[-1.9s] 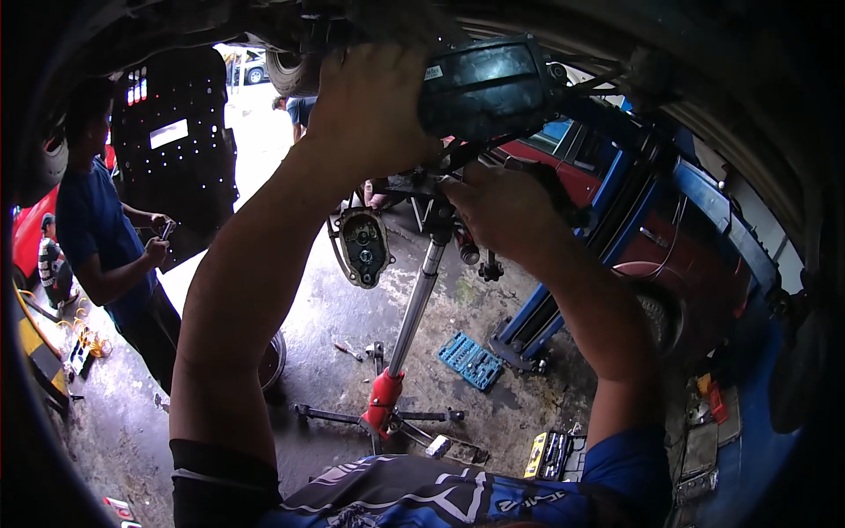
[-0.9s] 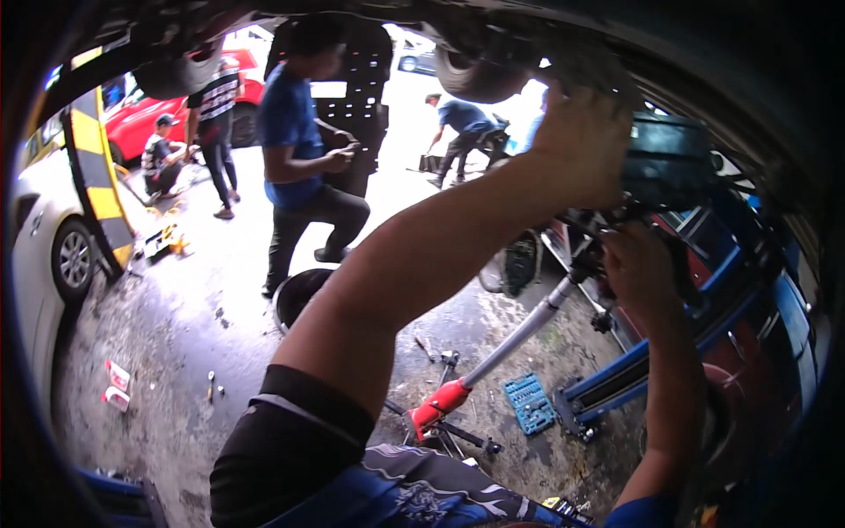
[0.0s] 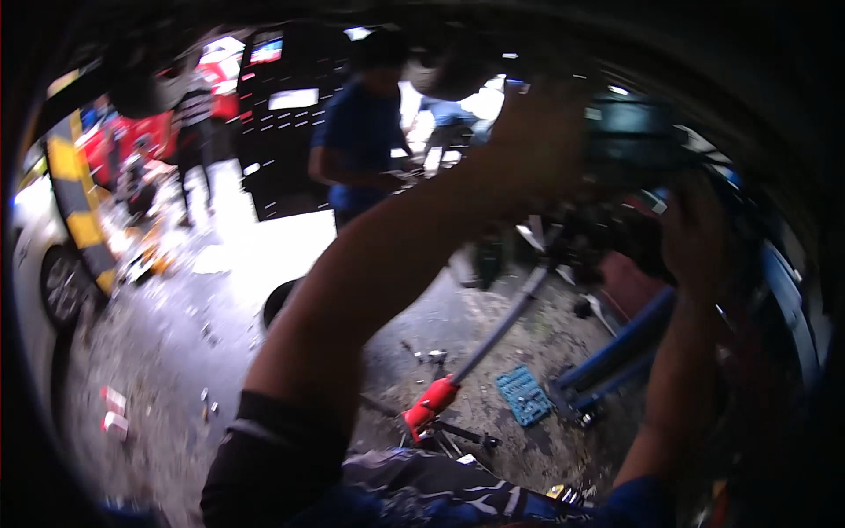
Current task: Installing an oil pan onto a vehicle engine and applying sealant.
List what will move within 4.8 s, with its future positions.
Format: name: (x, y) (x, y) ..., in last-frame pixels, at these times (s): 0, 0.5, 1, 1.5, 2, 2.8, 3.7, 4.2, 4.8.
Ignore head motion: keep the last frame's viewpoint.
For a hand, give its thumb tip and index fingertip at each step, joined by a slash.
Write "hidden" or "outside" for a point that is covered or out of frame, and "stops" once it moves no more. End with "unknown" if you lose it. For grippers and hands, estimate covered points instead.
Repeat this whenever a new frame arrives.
left hand: (589, 184)/(580, 92) (577, 175)/(572, 92) stops
right hand: (669, 192)/(665, 176) (679, 107)/(675, 94) (672, 98)/(669, 93) (673, 101)/(670, 99) (664, 94)/(670, 92) (667, 93)/(674, 93) (666, 93)/(677, 95) (665, 92)/(672, 91) (667, 92)/(677, 96)

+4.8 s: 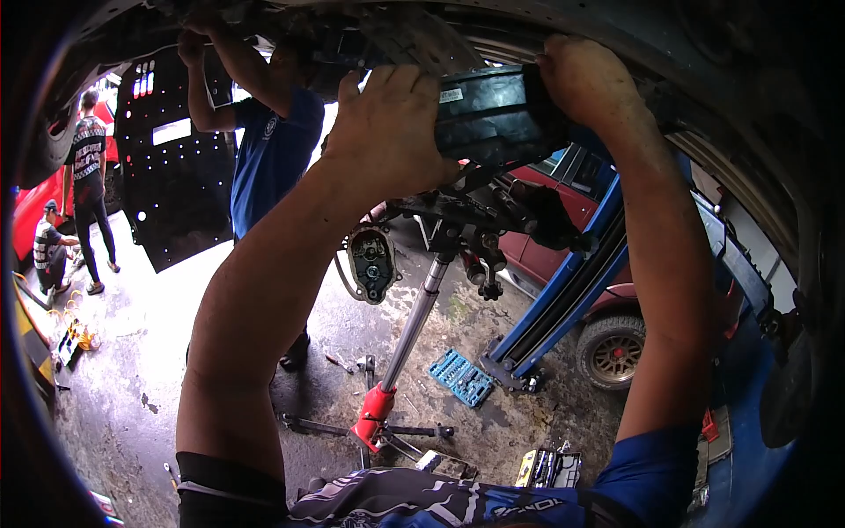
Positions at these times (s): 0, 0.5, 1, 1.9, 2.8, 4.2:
black oil pan: (488, 114) (486, 114) (486, 114) (482, 115) (485, 118) (469, 119)
left hand: (445, 162)/(426, 79) (447, 159)/(424, 83) (441, 160)/(427, 79) (440, 160)/(426, 77) (445, 162)/(425, 84) (444, 165)/(401, 80)
right hand: (545, 57)/(558, 60) (548, 59)/(554, 58) (545, 58)/(553, 55) (535, 107)/(547, 105) (474, 215)/(465, 208) (484, 63)/(485, 53)

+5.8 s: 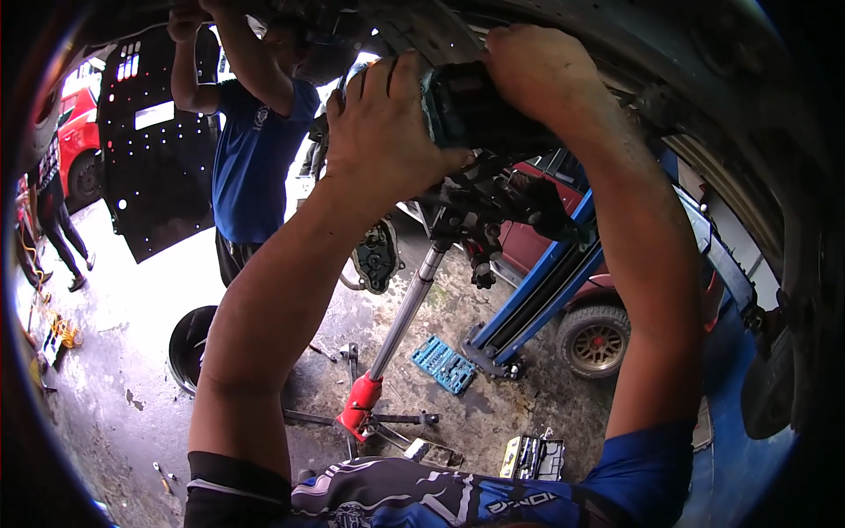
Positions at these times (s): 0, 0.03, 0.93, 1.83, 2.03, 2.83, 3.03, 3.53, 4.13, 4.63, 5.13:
black oil pan: (481, 110) (481, 109) (483, 111) (480, 113) (487, 115) (481, 114) (481, 113) (479, 111) (495, 103) (501, 105) (501, 106)
left hand: (456, 147)/(406, 54) (456, 147)/(407, 54) (453, 149)/(415, 54) (455, 146)/(423, 46) (462, 148)/(427, 47) (449, 145)/(413, 53) (448, 144)/(412, 50) (450, 145)/(417, 51) (441, 149)/(410, 53) (449, 150)/(435, 58) (445, 155)/(450, 57)
right hand: (495, 64)/(508, 58) (495, 65)/(508, 59) (504, 70)/(514, 70) (503, 63)/(509, 62) (510, 60)/(514, 60) (512, 63)/(513, 58) (508, 67)/(511, 64) (504, 66)/(505, 62) (516, 210)/(526, 197) (497, 220)/(496, 207) (609, 143)/(611, 127)

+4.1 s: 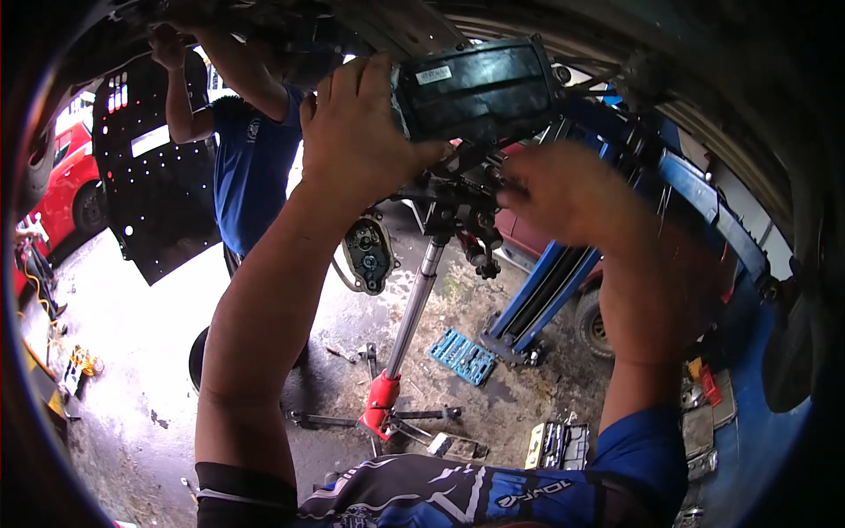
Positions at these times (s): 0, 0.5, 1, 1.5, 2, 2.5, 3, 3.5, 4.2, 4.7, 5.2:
slim metal hand tool: hidden hidden (566, 103) (496, 34) (478, 24) (474, 22) (468, 34) (452, 31) (440, 25) (443, 23) (433, 16)
left hand: (424, 143)/(379, 52) (433, 143)/(405, 52) (429, 149)/(420, 50) (431, 143)/(442, 35) (433, 144)/(445, 40) (463, 104)/(456, 39) (469, 45)/(480, 27) (475, 42)/(487, 19) (459, 38)/(455, 9) (461, 29)/(451, 12) (446, 30)/(435, 8)
right hand: (507, 197)/(517, 183) (493, 209)/(490, 195) (592, 117)/(591, 99) (515, 30)/(512, 13) (498, 22)/(486, 10) (487, 24)/(490, 15) (502, 27)/(501, 23) (517, 29)/(502, 23) (511, 34)/(494, 25) (509, 31)/(491, 21) (514, 34)/(499, 23)

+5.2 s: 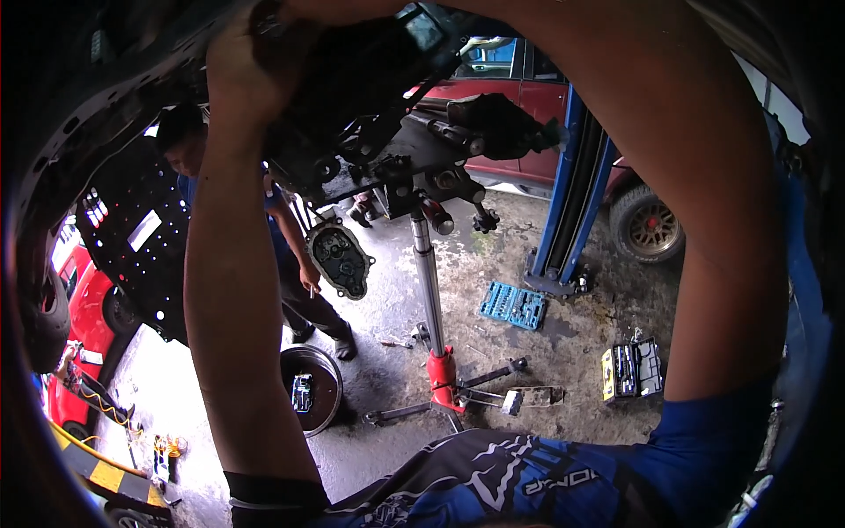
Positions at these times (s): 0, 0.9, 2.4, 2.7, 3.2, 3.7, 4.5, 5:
left hand: (301, 22)/(285, 8) (312, 12)/(299, 6) (312, 30)/(305, 3) (315, 31)/(309, 12) (302, 27)/(294, 9) outside outside outside
right hand: outside outside outside (328, 2)/(323, 4) (331, 2)/(328, 0) outside outside outside

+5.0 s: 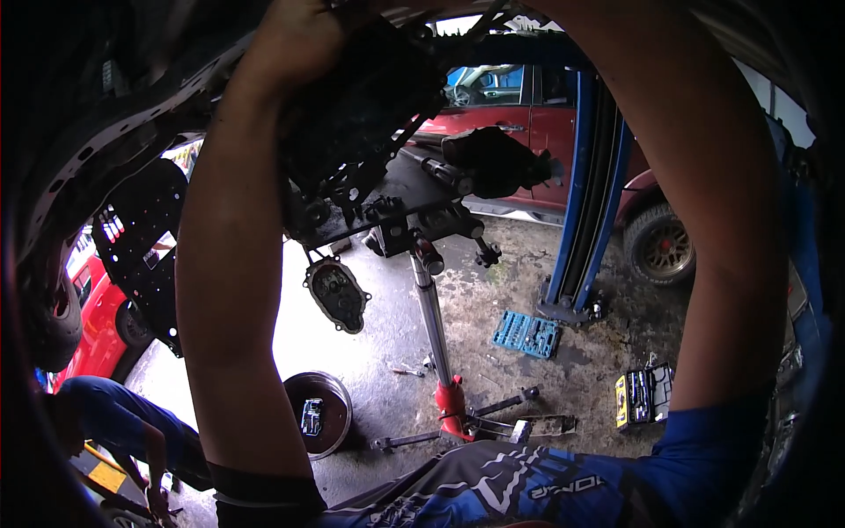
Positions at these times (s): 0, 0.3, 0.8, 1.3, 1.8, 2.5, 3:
left hand: (377, 9)/outside outside outside (339, 6)/outside (343, 8)/outside (343, 4)/outside (338, 8)/outside

